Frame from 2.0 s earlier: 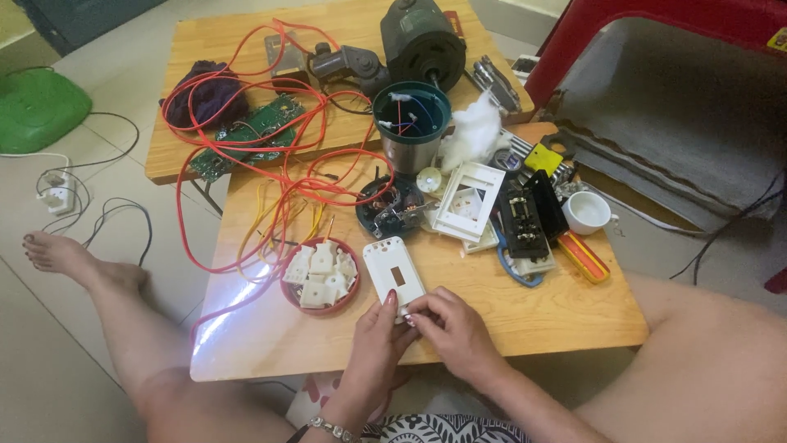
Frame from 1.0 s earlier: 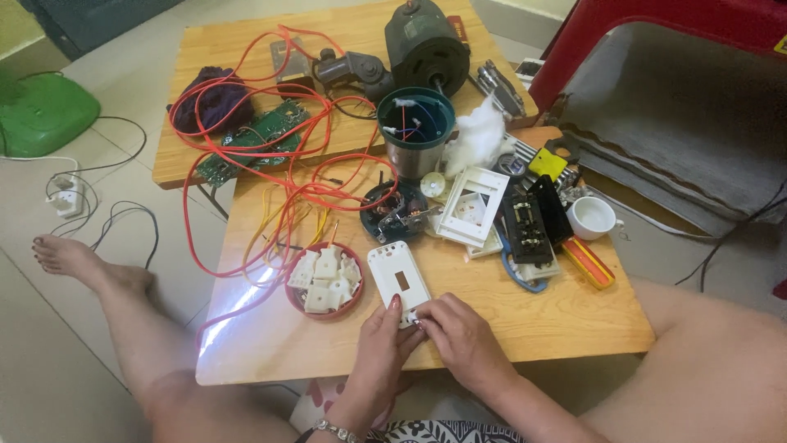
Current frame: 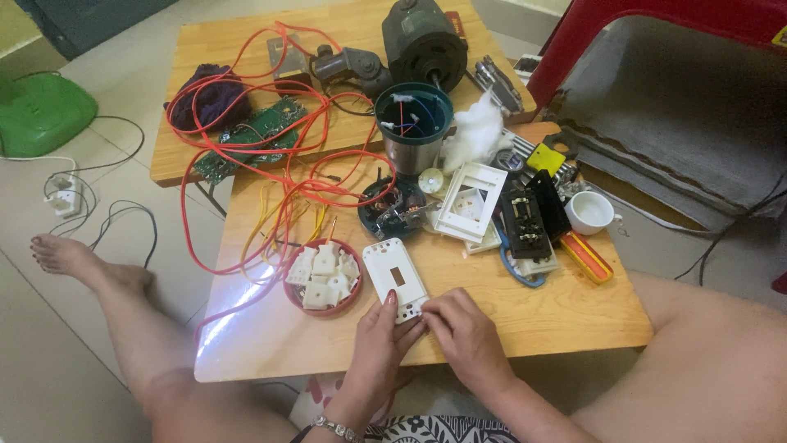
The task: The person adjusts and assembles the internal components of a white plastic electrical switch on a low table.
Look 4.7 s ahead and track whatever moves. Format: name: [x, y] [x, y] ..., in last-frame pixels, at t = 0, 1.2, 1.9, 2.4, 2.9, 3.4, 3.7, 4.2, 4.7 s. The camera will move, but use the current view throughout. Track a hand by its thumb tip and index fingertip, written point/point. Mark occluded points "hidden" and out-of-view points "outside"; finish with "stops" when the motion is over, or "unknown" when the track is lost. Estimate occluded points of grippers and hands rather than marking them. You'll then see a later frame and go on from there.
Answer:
white plastic switch plate: [396, 278] [397, 279] [400, 279] [397, 278] [397, 278] [397, 281] [400, 279] [405, 281] [419, 277]
small white cotton wad: [421, 306] [415, 309] [409, 316] [408, 312] [415, 281] [398, 270] [387, 267] hidden hidden
left hand: [391, 298]/[411, 298] [392, 297]/[416, 298] [394, 298]/[416, 304] [388, 296]/[410, 301] [393, 293]/[419, 294] [393, 292]/[416, 291] [394, 295]/[398, 279] [374, 285]/[409, 294] [398, 293]/[419, 294]
right hand: [427, 317]/[425, 313] [423, 319]/[422, 316] [416, 320]/[412, 319] [414, 319]/[412, 318] [421, 288]/[423, 287] [404, 272]/[405, 269] [393, 269]/[396, 268] [396, 306]/[394, 302] [404, 273]/[408, 271]

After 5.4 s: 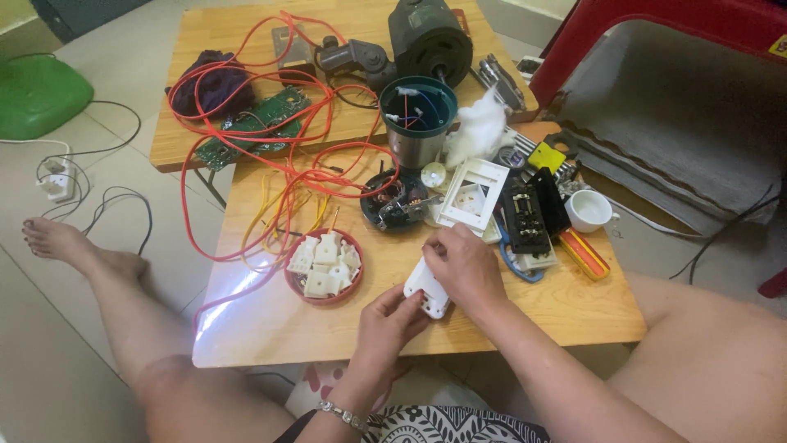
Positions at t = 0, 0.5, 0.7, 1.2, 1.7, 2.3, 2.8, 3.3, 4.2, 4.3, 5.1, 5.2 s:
small white cotton wad: hidden hidden hidden [438, 249] [437, 252] [441, 253] [409, 263] [431, 262] [402, 264] [407, 261] [450, 257] [450, 257]
right hand: [429, 250]/[434, 253] [438, 258]/[441, 262] [421, 272]/[428, 276] [445, 250]/[446, 250] [447, 256]/[443, 254] [449, 256]/[444, 253] [418, 267]/[417, 265] [438, 263]/[441, 266] [409, 272]/[410, 265] [414, 271]/[414, 265] [458, 264]/[459, 263] [458, 266]/[458, 264]

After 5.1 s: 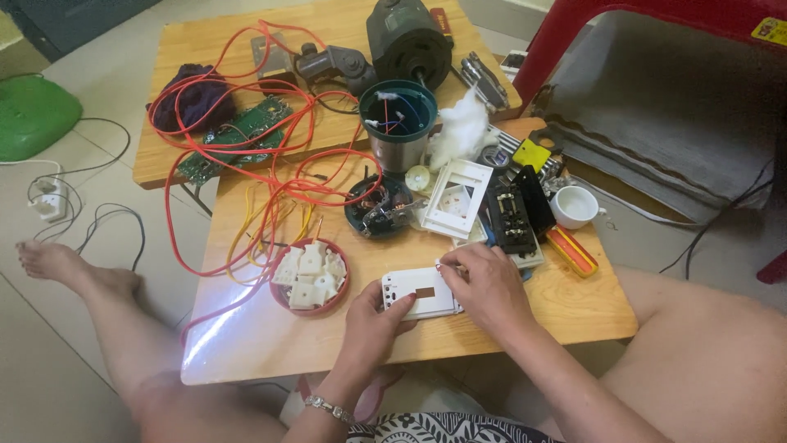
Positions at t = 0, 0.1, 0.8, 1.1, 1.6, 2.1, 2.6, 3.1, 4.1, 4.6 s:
white plastic switch plate: [422, 293] [422, 294] [427, 294] [427, 294] [425, 293] [411, 303] [407, 301] [419, 310] [419, 316] [418, 319]
small white cotton wad: [438, 262] [438, 263] [393, 271] [398, 269] [445, 263] [420, 258] [416, 257] [399, 272] [396, 277] [397, 280]
left hand: [409, 301]/[407, 289] [409, 301]/[408, 291] [412, 305]/[410, 292] [419, 302]/[410, 295] [413, 302]/[410, 291] [398, 294]/[413, 295] [391, 296]/[408, 281] [412, 319]/[398, 286] stops
right hand: [445, 270]/[447, 268] [445, 271]/[446, 269] [399, 282]/[404, 274] [404, 277]/[405, 272] [452, 270]/[451, 266] [432, 268]/[427, 260] [427, 265]/[424, 262] [407, 279]/[407, 279] [408, 284]/[405, 279] [407, 283]/[407, 286]

